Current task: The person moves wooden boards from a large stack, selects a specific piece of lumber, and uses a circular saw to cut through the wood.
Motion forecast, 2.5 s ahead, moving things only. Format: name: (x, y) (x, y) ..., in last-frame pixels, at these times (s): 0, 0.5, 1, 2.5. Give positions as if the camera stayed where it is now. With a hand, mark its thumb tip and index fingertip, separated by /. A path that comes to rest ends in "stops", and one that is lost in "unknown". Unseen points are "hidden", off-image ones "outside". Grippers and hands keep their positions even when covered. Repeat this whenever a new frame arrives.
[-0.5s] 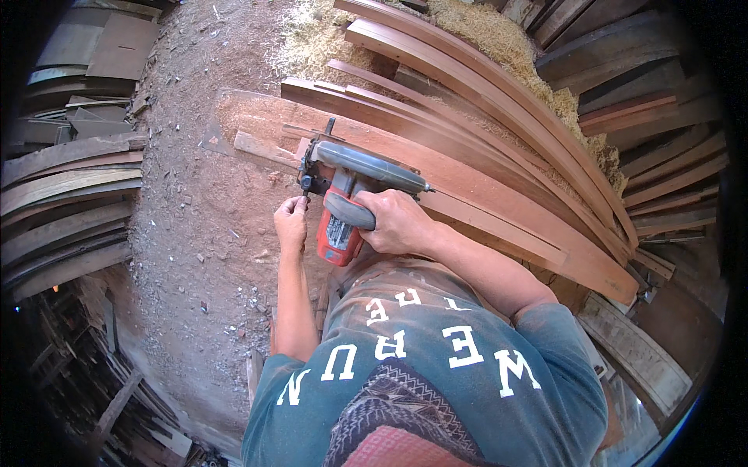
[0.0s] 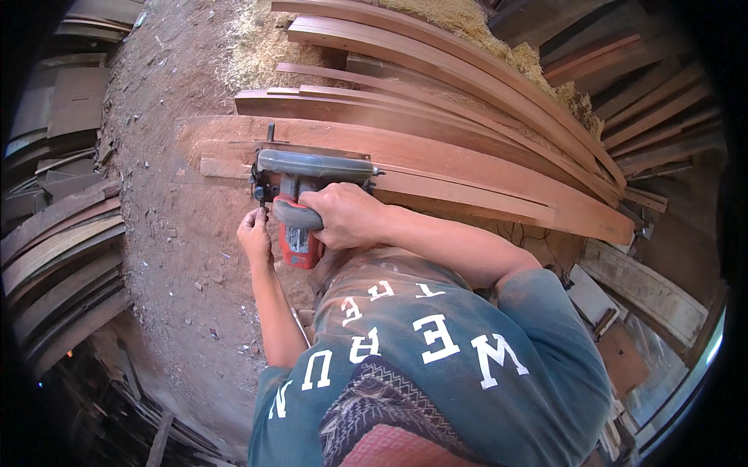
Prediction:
red and grey circular saw: (300, 193) (288, 193) (271, 188) (607, 194)
narrow reddish wooden board: (386, 182) (386, 182) (386, 182) (583, 207)
left hand: (261, 208)/(265, 208) (249, 206)/(254, 207) (236, 205)/(240, 205) (447, 199)/(424, 200)
right hand: (319, 228)/(316, 214) (301, 228)/(298, 212) (275, 221)/(274, 208) (608, 208)/(609, 198)

